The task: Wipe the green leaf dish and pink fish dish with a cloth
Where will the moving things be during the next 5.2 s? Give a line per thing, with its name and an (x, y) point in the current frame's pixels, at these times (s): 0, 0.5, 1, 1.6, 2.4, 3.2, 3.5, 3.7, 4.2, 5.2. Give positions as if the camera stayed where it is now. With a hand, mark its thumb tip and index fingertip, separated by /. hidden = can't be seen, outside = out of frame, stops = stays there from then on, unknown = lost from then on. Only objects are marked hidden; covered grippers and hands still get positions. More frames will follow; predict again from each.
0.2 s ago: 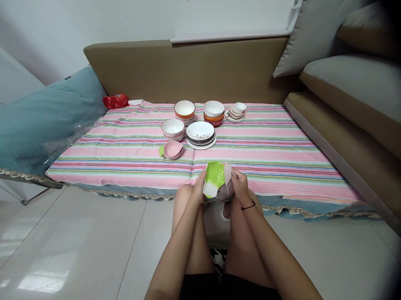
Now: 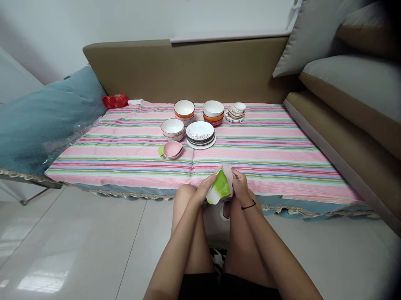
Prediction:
green and white leaf-shaped dish: (219, 187) (217, 187) (215, 181) (214, 180) (217, 185) (214, 181) (217, 186) (216, 190) (214, 182) (201, 172)
pale pink cloth: (229, 178) (225, 175) (227, 182) (228, 181) (229, 180) (229, 182) (230, 181) (226, 180) (227, 183) (225, 162)
right hand: (228, 175)/(223, 171) (226, 176)/(220, 171) (228, 172)/(223, 167) (228, 173)/(223, 169) (228, 174)/(223, 170) (228, 174)/(223, 171) (227, 176)/(222, 174) (223, 176)/(222, 172) (227, 174)/(227, 170) (232, 143)/(231, 143)

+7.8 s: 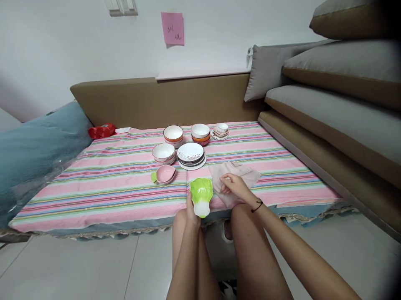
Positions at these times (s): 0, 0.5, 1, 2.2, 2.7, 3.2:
green and white leaf-shaped dish: (201, 195) (206, 185) (296, 168) (290, 162) stops
left hand: (189, 190)/(198, 187) (202, 194)/(198, 183) (206, 193)/(206, 190) (207, 195)/(209, 192) (207, 199)/(207, 199) (205, 181)/(201, 183)
right hand: (219, 180)/(220, 184) (217, 193)/(215, 196) (308, 179)/(305, 176) (277, 171)/(276, 170) (220, 182)/(222, 175) (213, 189)/(210, 183)

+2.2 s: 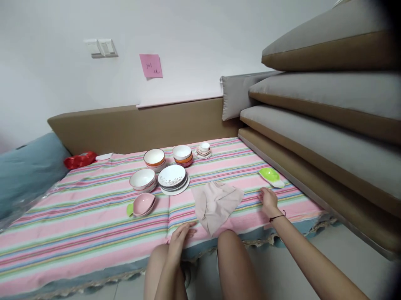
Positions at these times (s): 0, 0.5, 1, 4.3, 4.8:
pink fish dish with green tail: (143, 203) (143, 203) (143, 203) (175, 203) (199, 208)
left hand: (189, 228)/(192, 224) (188, 234)/(190, 232) (188, 210)/(185, 211) (164, 209)/(158, 210) (191, 216)/(189, 206)
right hand: (261, 189)/(261, 188) (204, 209)/(206, 199) (196, 219)/(193, 211) unknown

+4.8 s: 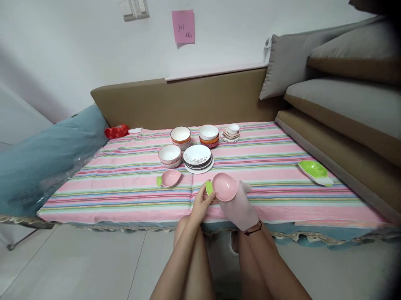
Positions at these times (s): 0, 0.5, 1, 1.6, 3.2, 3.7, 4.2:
pink fish dish with green tail: (224, 187) (220, 191) (220, 192) (207, 192) (217, 191) stops
left hand: (217, 193)/(214, 184) (217, 204)/(213, 187) (214, 199)/(210, 185) (213, 199)/(197, 187) (219, 205)/(213, 195) (217, 204)/(212, 195) (213, 200)/(210, 197)

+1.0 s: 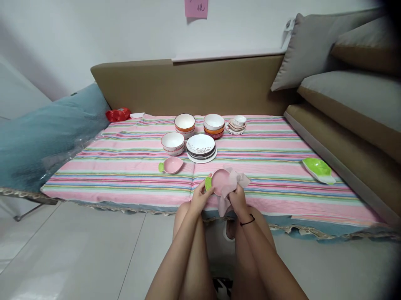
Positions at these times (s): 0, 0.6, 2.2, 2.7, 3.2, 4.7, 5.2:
pink fish dish with green tail: (220, 182) (207, 181) (218, 181) (218, 180) (216, 181) (220, 182) (216, 182)
left hand: (215, 188)/(212, 175) (213, 188)/(198, 176) (219, 194)/(213, 184) (218, 192)/(212, 184) (214, 189)/(210, 186) (213, 189)/(209, 181) (206, 183)/(206, 180)

